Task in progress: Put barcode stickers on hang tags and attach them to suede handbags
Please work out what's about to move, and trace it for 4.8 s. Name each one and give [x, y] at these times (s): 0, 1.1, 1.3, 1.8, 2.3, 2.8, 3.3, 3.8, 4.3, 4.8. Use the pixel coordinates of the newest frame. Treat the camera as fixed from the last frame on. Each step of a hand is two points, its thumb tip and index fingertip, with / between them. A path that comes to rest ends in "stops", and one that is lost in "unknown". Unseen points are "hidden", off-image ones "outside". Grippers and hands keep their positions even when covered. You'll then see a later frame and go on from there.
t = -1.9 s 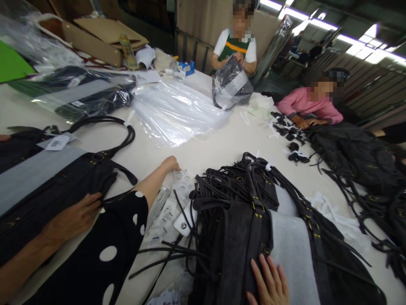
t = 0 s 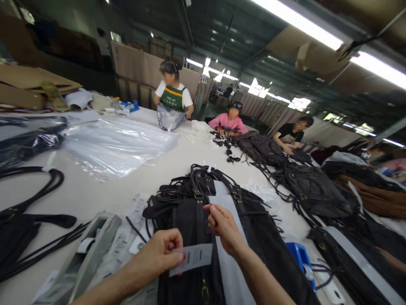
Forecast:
white barcode hang tag with string: [192, 258] [228, 233] [223, 229] [223, 227] [220, 222] [217, 217] [215, 212] [211, 211] stops
left hand: [188, 261]/[179, 256] [195, 195]/[199, 196] [194, 196]/[196, 198] [197, 194]/[197, 196] [197, 195]/[196, 197] [201, 196]/[201, 199] [205, 200]/[206, 202] [208, 202]/[211, 204] [206, 205]/[206, 208] [205, 205]/[204, 209]
right hand: [211, 204]/[206, 209] [201, 197]/[201, 204] [217, 195]/[214, 195] [218, 222]/[223, 215] [218, 218]/[217, 221] [220, 217]/[217, 218] [218, 211]/[216, 212] [213, 206]/[211, 205] stops

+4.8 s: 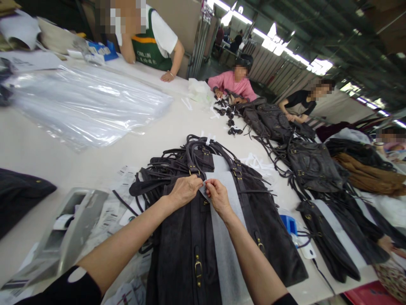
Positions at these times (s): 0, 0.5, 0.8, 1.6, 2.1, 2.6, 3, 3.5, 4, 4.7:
white barcode hang tag with string: [204, 191] [204, 190] [204, 190] [201, 190] [201, 192] [201, 192] [202, 193] [200, 193] [210, 175] [209, 175]
left hand: [201, 184]/[200, 188] [200, 184]/[200, 187] [200, 184]/[199, 187] [197, 184]/[197, 188] [197, 186]/[197, 190] [198, 185]/[199, 189] [197, 187]/[197, 192] [196, 187]/[198, 191] [192, 193]/[197, 181] [192, 190]/[194, 193]
right hand: [208, 184]/[205, 184] [208, 184]/[205, 185] [207, 184]/[205, 185] [204, 185]/[201, 186] [204, 186]/[201, 187] [203, 184]/[202, 186] [202, 184]/[202, 188] [201, 185]/[200, 189] [217, 210]/[226, 196] [208, 165]/[211, 160]

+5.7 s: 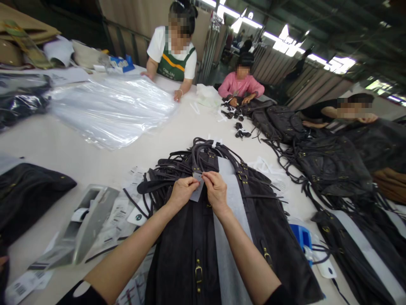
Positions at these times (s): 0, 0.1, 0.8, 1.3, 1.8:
right hand: [205, 177]/[201, 175] [204, 178]/[200, 174] [203, 179]/[202, 179] [201, 181]/[200, 181] [200, 183]/[199, 184]

